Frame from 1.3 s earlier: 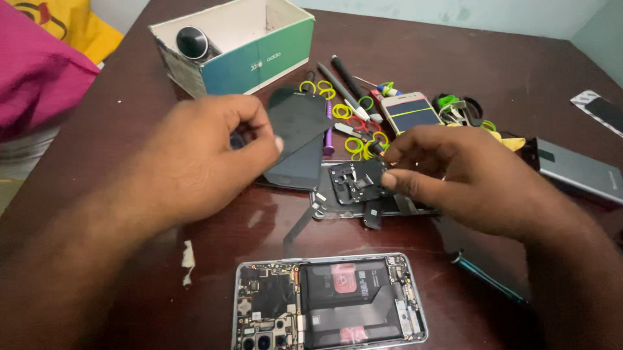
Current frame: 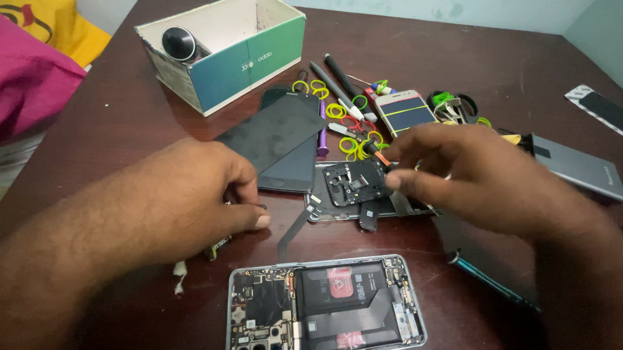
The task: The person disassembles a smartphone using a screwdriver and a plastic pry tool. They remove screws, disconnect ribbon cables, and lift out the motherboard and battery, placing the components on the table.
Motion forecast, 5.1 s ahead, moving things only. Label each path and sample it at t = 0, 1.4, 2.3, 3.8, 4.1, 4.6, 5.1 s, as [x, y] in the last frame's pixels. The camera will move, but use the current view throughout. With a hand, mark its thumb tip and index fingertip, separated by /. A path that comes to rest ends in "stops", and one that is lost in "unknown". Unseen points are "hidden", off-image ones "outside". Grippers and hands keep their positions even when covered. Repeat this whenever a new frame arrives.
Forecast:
opened smartphone with exposed battery: [326, 306] [327, 302] [335, 306] [337, 340] [345, 343] [340, 349] [337, 344]
glue tube with black nozzle: [222, 238] [209, 225] stops
black and orange screwdriver: [401, 179] [402, 170] outside [472, 348] [471, 341] [427, 347] [420, 330]
left hand: [267, 223]/[245, 225] [396, 342]/[410, 262] outside/[402, 299] [347, 344]/[325, 277] [349, 338]/[359, 259] [347, 322]/[376, 280] [353, 326]/[355, 300]
right hand: [397, 183]/[398, 170] [404, 177]/[413, 173] [538, 332]/[556, 326] outside outside outside outside

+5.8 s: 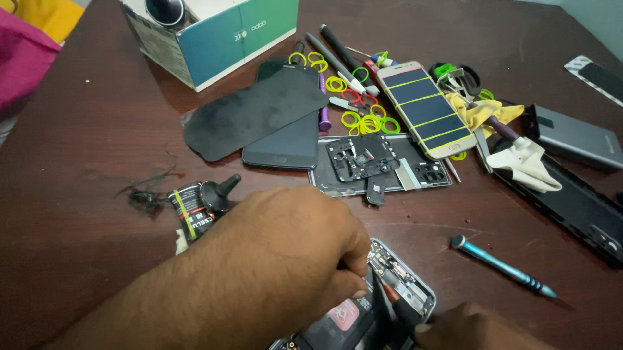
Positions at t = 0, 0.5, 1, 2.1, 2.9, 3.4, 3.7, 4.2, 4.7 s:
opened smartphone with exposed battery: [343, 319] [344, 320] [346, 320] [348, 328] [352, 331] [339, 314] [315, 300] [280, 269] [281, 275]
black and orange screwdriver: [405, 313] [395, 319] [381, 328] [388, 327] [383, 324] [553, 141] [510, 164] [498, 177] [437, 234]
left hand: [360, 297]/[354, 284] [362, 297]/[352, 287] [360, 284]/[341, 291] [350, 275]/[357, 255] [342, 276]/[343, 257] [395, 299]/[360, 216] [363, 268]/[364, 232] [312, 334]/[366, 273] [328, 313]/[334, 305]
right hand: [449, 323]/[459, 321] [446, 324]/[454, 321] [410, 328]/[414, 323] [387, 329]/[388, 322] [441, 292]/[437, 282] [476, 162]/[471, 148] [490, 129]/[467, 138] [520, 119]/[477, 145] [406, 248]/[383, 261]

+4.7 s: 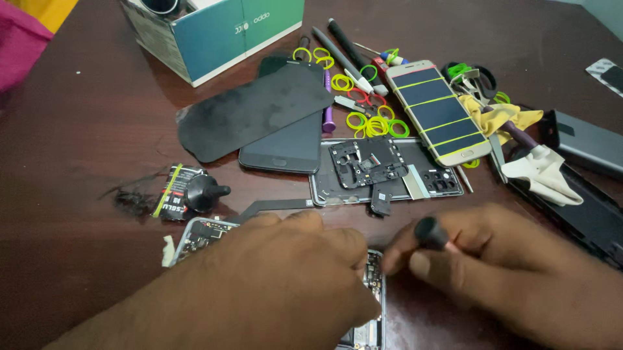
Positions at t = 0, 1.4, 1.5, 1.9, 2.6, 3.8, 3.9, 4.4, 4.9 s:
opened smartphone with exposed battery: [279, 287] [279, 286] [278, 286] [285, 280] [283, 283] [285, 281] [286, 281] [283, 278] [277, 267]
black and orange screwdriver: [450, 248] [415, 266] [420, 265] [463, 196] [415, 272] [399, 269] [420, 257] [473, 237] [480, 229]
metallic blue screwdriver: [523, 287] [523, 287] [523, 287] [523, 287] [523, 287] [523, 287] [523, 287] [523, 287] [514, 333]
left hand: [329, 330]/[335, 321] [348, 321]/[333, 306] [344, 320]/[332, 309] [362, 330]/[360, 273] outside/[334, 240] [334, 346]/[349, 219] [326, 349]/[338, 232] [322, 345]/[353, 243] [302, 336]/[357, 256]
right hand: [416, 263]/[389, 274] [386, 285]/[397, 277] [388, 282]/[392, 272] [450, 208]/[438, 192] [409, 290]/[384, 268] [409, 296]/[380, 244] [427, 274]/[403, 229] [464, 251]/[442, 222] [498, 339]/[486, 286]

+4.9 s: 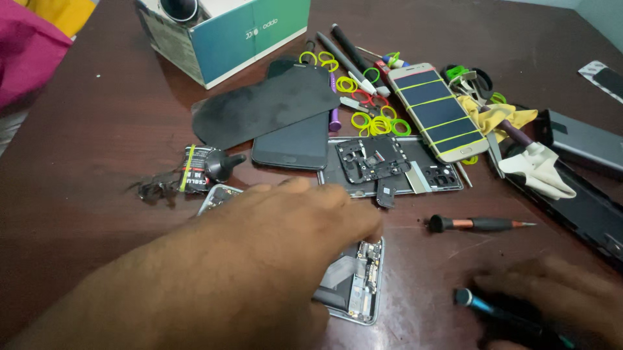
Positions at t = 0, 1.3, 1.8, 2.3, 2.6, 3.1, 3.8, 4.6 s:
opened smartphone with exposed battery: [287, 256] [278, 261] [283, 263] [282, 265] [283, 266] [282, 265] [279, 268] [278, 262]
metallic blue screwdriver: [511, 319] [448, 217] [434, 236] [440, 240] [424, 237] [422, 253] [434, 293] [424, 291]
left hand: [311, 319]/[362, 246] [313, 332]/[354, 301] [306, 324]/[351, 308] [305, 326]/[353, 312] [309, 327]/[350, 309] [306, 328]/[338, 312] [315, 331]/[343, 311] [310, 311]/[352, 299]
right hand: [498, 329]/[486, 279] [449, 236]/[491, 181] [444, 251]/[479, 190] [436, 255]/[462, 198] [408, 273]/[453, 183] [405, 281]/[448, 191] [453, 245]/[425, 285] [446, 262]/[415, 265]

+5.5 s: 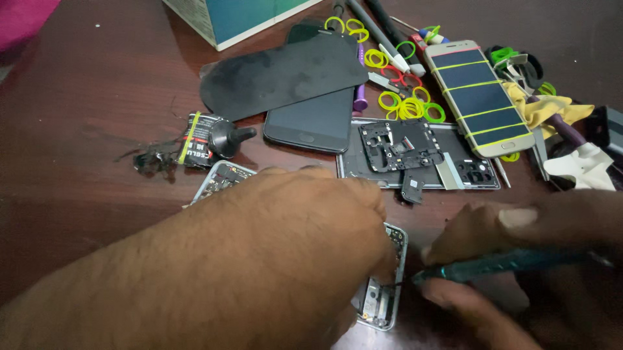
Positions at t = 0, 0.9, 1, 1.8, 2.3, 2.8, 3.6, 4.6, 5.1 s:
metallic blue screwdriver: [501, 264] [502, 257] [494, 254] [504, 240] [506, 246] [506, 248] [504, 245] [506, 178] [478, 207]
left hand: [323, 313]/[350, 295] [320, 307]/[325, 297] [346, 313]/[365, 306] [306, 284]/[317, 275] [314, 307]/[378, 257] [327, 319]/[388, 290] [330, 315]/[378, 289] [335, 322]/[360, 287] [345, 334]/[394, 284]
right hand: [468, 285]/[452, 219] [445, 291]/[479, 184] [444, 291]/[483, 182] [435, 284]/[498, 158] [433, 286]/[496, 156] [439, 286]/[485, 166] [439, 284]/[487, 162] [510, 207]/[483, 168] [499, 228]/[473, 205]

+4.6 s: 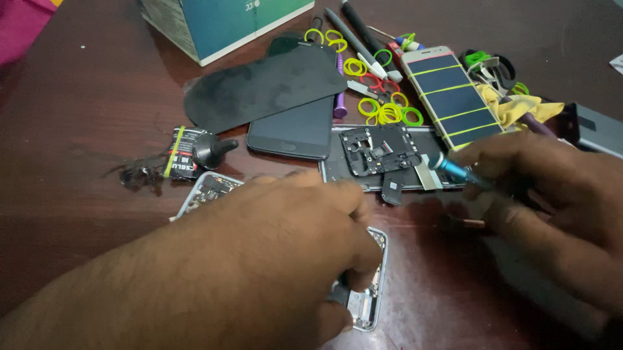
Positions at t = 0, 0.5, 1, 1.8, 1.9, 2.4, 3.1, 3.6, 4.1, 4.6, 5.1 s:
metallic blue screwdriver: [477, 182] [458, 209] [460, 209] [443, 206] stops
left hand: [321, 330]/[347, 293] [332, 342]/[378, 289] [329, 338]/[362, 279] [328, 334]/[355, 225] [327, 334]/[358, 218] [330, 335]/[362, 197] [328, 330]/[361, 192] [327, 333]/[361, 196] [329, 333]/[358, 204] [329, 331]/[356, 214] [371, 297]/[372, 281]
right hand: [488, 208]/[461, 171] [483, 228]/[456, 205] [480, 223]/[462, 207] [414, 303]/[412, 282] [414, 305]/[405, 283] [399, 309]/[407, 296] [402, 292]/[407, 287] [398, 294]/[409, 286] [397, 295]/[407, 280] [404, 299]/[413, 281] [428, 142]/[432, 135]

